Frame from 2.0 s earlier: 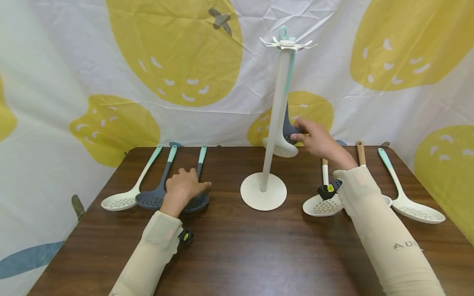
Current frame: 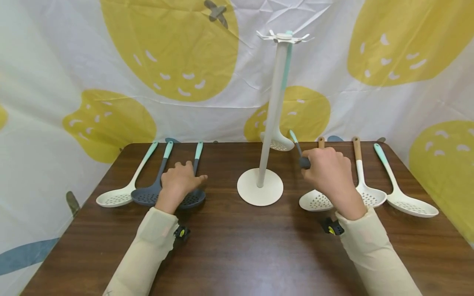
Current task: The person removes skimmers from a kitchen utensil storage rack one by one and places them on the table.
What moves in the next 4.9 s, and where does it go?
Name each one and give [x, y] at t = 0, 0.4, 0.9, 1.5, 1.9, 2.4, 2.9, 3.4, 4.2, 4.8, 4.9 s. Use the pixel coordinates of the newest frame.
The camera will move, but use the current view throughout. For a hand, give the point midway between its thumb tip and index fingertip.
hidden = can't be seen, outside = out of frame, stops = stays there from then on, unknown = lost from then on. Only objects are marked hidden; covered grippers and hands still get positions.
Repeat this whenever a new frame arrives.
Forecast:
dark gray skimmer with mint handle: [301, 155] [299, 161] [291, 166] [289, 170] [288, 171] [288, 170] [289, 177] stops
left hand: [197, 168] [197, 169] [196, 169] [196, 170] [197, 169] [201, 168] [236, 154] [259, 138] [266, 146] [260, 145] unknown
right hand: [300, 168] [296, 171] [285, 184] [276, 194] [270, 197] [267, 191] [282, 176] [291, 176] stops

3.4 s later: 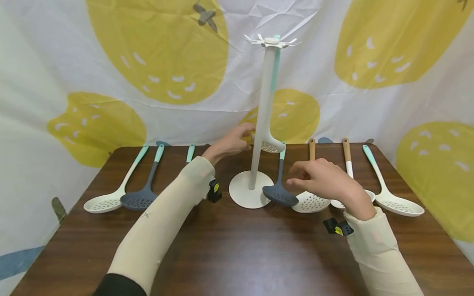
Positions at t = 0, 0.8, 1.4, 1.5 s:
left hand: [251, 141] [257, 148] [252, 147] unknown

